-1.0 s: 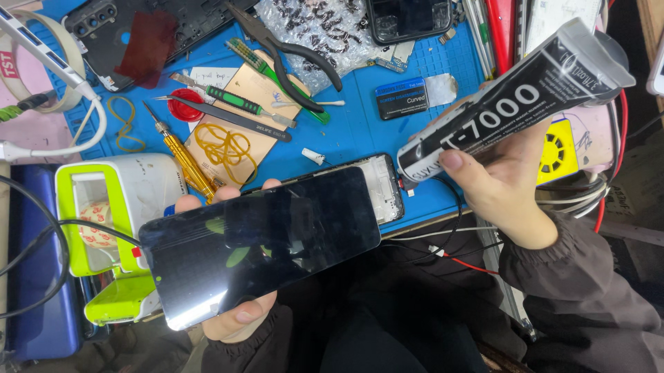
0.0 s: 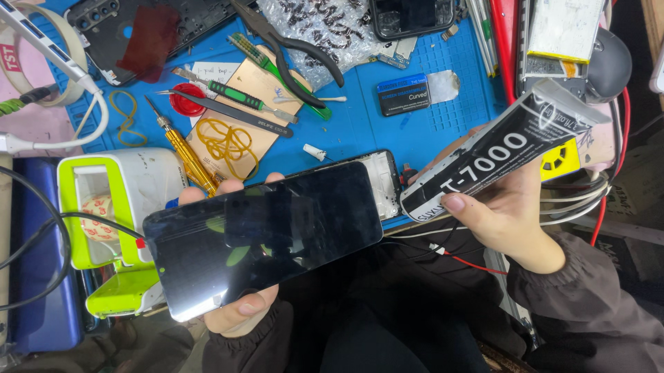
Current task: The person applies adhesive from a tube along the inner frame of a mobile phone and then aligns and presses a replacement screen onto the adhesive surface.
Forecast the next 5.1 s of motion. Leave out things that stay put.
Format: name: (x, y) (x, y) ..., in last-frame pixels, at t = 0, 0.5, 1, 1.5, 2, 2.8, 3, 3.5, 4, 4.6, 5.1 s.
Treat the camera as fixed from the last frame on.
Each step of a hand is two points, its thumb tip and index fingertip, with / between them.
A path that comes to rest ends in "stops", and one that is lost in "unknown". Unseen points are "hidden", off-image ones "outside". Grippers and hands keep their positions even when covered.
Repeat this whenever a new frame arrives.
black and white T-7000 adhesive tube: (498, 153) (531, 125) (514, 89) (422, 95) (420, 115) (414, 137) (430, 143) stops
black replacement phone screen: (264, 240) (261, 236) (264, 226) (278, 213) (290, 219) (304, 213) (306, 216) (317, 216) (322, 213) (320, 211) (318, 209)
left hand: (256, 295)/(192, 203) (252, 291)/(188, 197) (255, 287)/(187, 181) (274, 272)/(198, 170) (301, 264)/(210, 172) (321, 253)/(233, 172) (323, 261)/(241, 173) (327, 266)/(254, 163) (291, 262)/(227, 174) (263, 240)/(224, 178) (256, 232)/(225, 181)
right hand: (445, 194)/(462, 155) (493, 172)/(502, 127) (542, 83)/(501, 91) (441, 121)/(452, 68) (443, 126)/(457, 75) (441, 154)/(412, 116) (404, 222)/(378, 159) (375, 243)/(343, 153) (375, 239)/(352, 159) (370, 238)/(348, 165) (388, 192)/(362, 142)

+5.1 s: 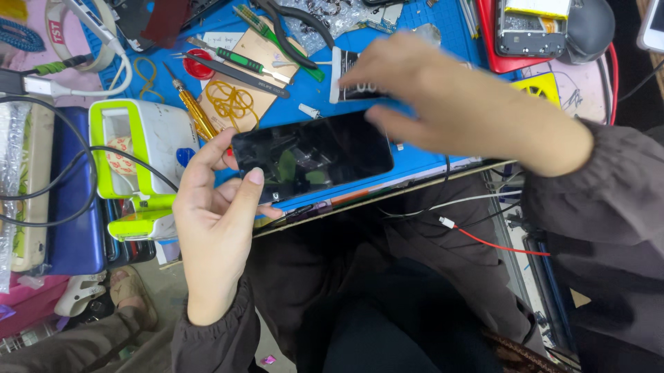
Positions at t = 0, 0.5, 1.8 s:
black and white T-7000 adhesive tube: (392, 77) (411, 56) (402, 62)
left hand: (256, 174)/(231, 131) (260, 175)/(235, 134) (262, 179)/(233, 148)
right hand: (372, 134)/(344, 85) (413, 85)/(385, 46) (367, 179)/(344, 133)

